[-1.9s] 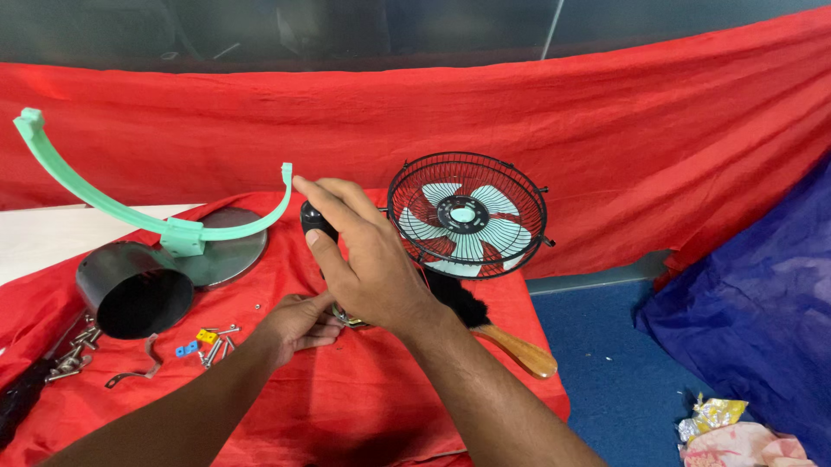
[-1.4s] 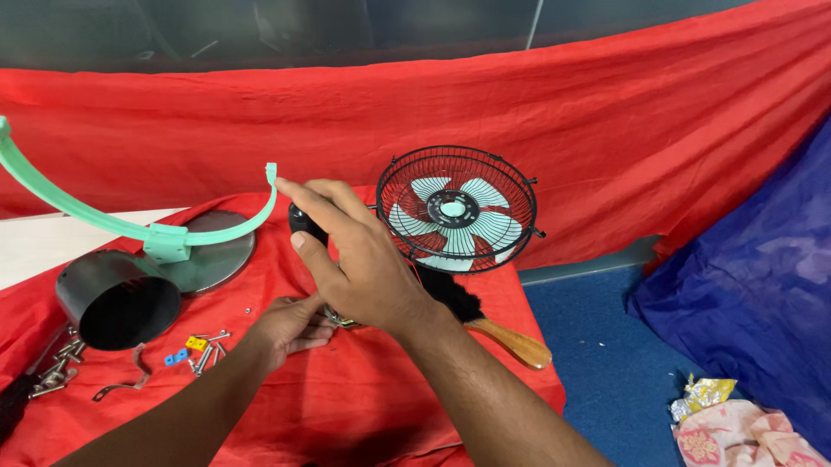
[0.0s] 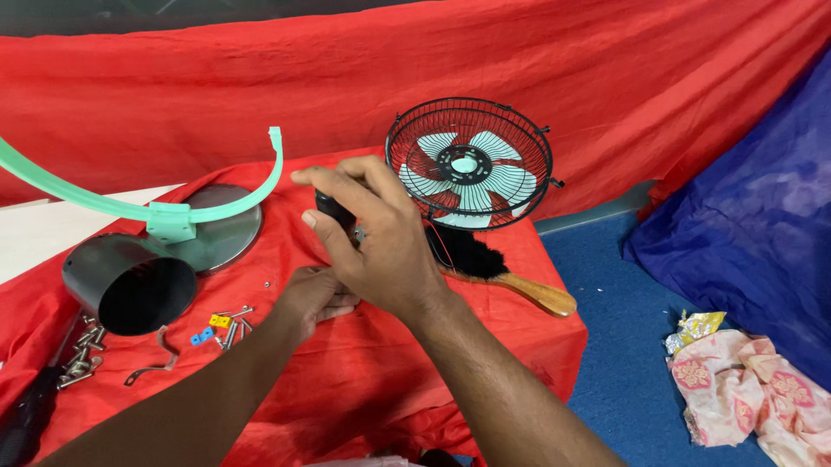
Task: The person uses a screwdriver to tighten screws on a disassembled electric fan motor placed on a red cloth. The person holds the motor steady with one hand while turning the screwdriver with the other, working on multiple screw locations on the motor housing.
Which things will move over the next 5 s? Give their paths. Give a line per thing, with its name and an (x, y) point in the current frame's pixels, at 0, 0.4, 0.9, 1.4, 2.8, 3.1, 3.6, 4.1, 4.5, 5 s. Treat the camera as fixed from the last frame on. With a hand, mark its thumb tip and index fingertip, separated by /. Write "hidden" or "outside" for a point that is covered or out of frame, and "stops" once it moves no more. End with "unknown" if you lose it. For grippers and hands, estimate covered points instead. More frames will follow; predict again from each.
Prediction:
black-handled screwdriver: (336, 218) (330, 213) (332, 218) (335, 211) (342, 207) (340, 210) (343, 218) (341, 212) (334, 208) (342, 202)
right hand: (314, 218)/(302, 177) (316, 200)/(299, 147) (319, 202)/(308, 149) (317, 206)/(302, 163) (330, 201)/(317, 158) (317, 200)/(309, 162) (311, 211)/(313, 175) (317, 209)/(311, 171) (329, 206)/(309, 155) (333, 199)/(314, 156)

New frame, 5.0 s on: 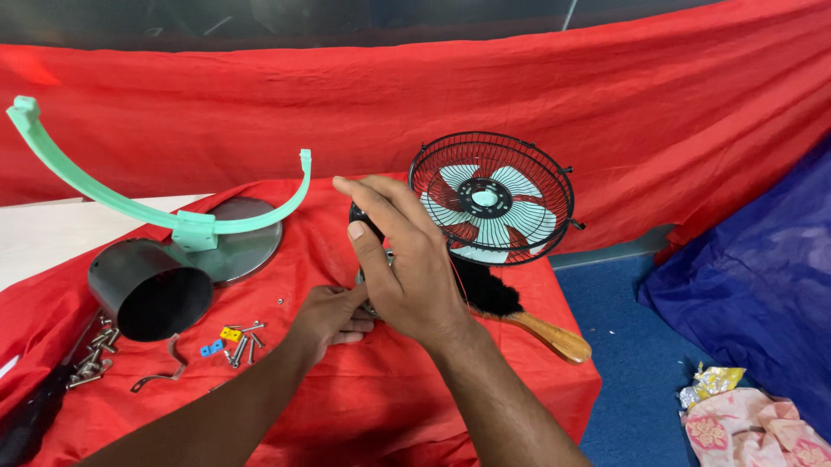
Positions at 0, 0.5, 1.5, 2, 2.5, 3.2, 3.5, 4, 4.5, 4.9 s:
black-handled screwdriver: (365, 228) (371, 234) (366, 238) (366, 233) (360, 230) (363, 231) (362, 233) (367, 238) (359, 244) (354, 251)
right hand: (357, 225)/(342, 182) (343, 228)/(345, 194) (342, 232)/(342, 197) (348, 228)/(347, 188) (352, 227)/(340, 182) (350, 232)/(341, 182) (346, 229)/(337, 189) (345, 233)/(347, 198) (336, 237)/(335, 197) (350, 229)/(336, 182)

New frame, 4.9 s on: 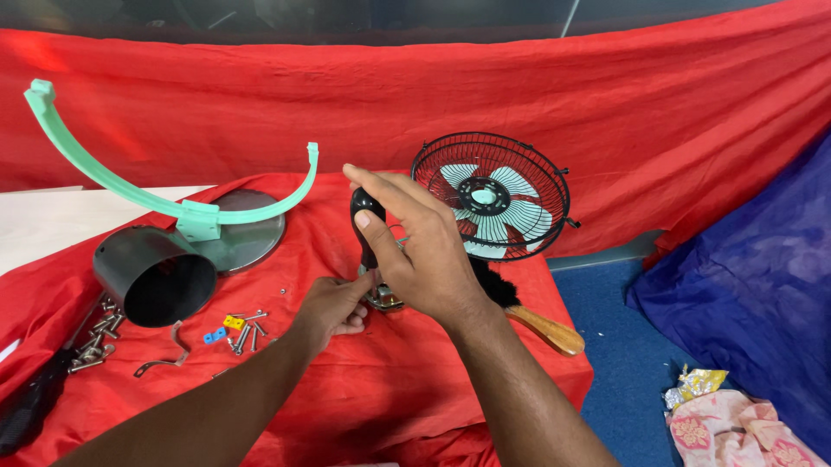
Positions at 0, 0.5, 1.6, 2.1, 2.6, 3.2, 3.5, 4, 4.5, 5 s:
black-handled screwdriver: (367, 236) (369, 231) (370, 235) (378, 230) (378, 227) (379, 228) (369, 238) (373, 238) (380, 222) (384, 225)
right hand: (364, 215)/(351, 168) (366, 220)/(356, 171) (363, 214)/(353, 177) (354, 218)/(353, 185) (354, 220)/(353, 189) (351, 222)/(358, 188) (366, 220)/(353, 171) (365, 216)/(356, 166) (361, 217)/(362, 175) (353, 219)/(361, 183)

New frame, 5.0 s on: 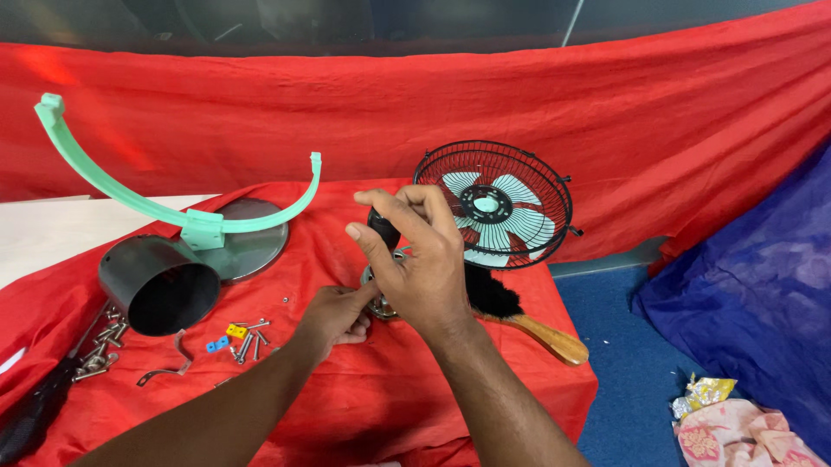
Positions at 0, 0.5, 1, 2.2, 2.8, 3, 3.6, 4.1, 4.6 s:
black-handled screwdriver: (384, 233) (382, 235) (381, 235) (378, 240) (377, 244) (384, 236) (388, 236) (380, 247) (378, 249)
right hand: (354, 228)/(362, 192) (358, 228)/(362, 194) (358, 224)/(357, 187) (361, 232)/(356, 192) (364, 225)/(353, 189) (362, 224)/(365, 191) (363, 227)/(371, 195) (363, 228)/(358, 197) (378, 227)/(354, 182)

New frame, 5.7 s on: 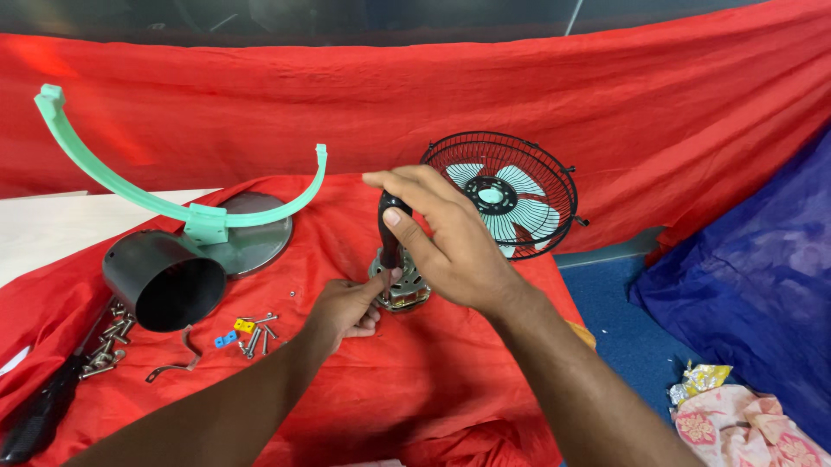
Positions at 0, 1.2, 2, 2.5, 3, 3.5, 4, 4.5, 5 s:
black-handled screwdriver: (391, 240) (402, 239) (428, 230) (438, 222) (439, 218) (447, 217) stops
round metal fan motor: (403, 282) (405, 278) (398, 263) (405, 263) stops
left hand: (394, 273)/(377, 306) (389, 272)/(380, 300) (413, 279)/(402, 307) (422, 296)/(404, 204) (430, 297)/(413, 234) (425, 299)/(417, 236) (425, 298)/(415, 238) (424, 299)/(415, 244) (432, 295)/(407, 248)
right hand: (389, 213)/(370, 176) (389, 232)/(384, 196) (422, 222)/(406, 184) (439, 210)/(433, 159) (449, 194)/(439, 152) (464, 193)/(455, 152) (457, 192)/(452, 148) (464, 197)/(457, 150) (436, 203)/(440, 164)

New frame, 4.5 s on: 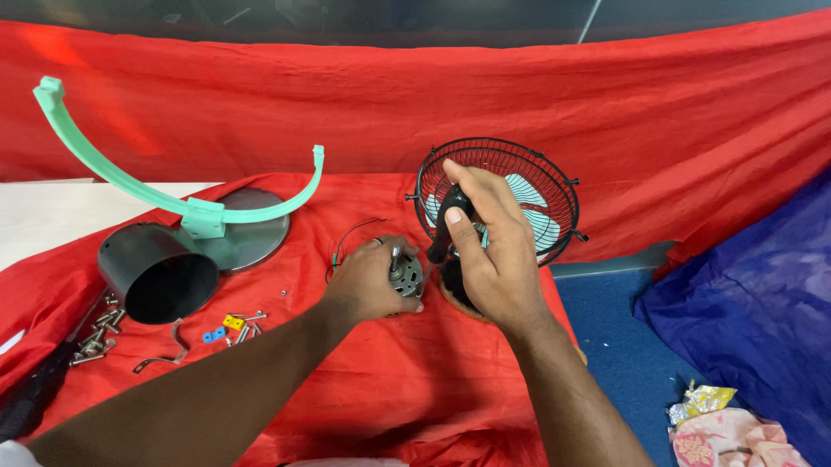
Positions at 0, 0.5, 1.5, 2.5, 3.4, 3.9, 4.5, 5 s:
black-handled screwdriver: (444, 233) (441, 231) (453, 234) stops
right hand: (454, 212)/(449, 164) (426, 216)/(432, 177) (438, 224)/(443, 180) (461, 213)/(455, 179) (463, 207)/(457, 168) (459, 203)/(458, 164) (456, 202)/(457, 161) (453, 199)/(457, 159)

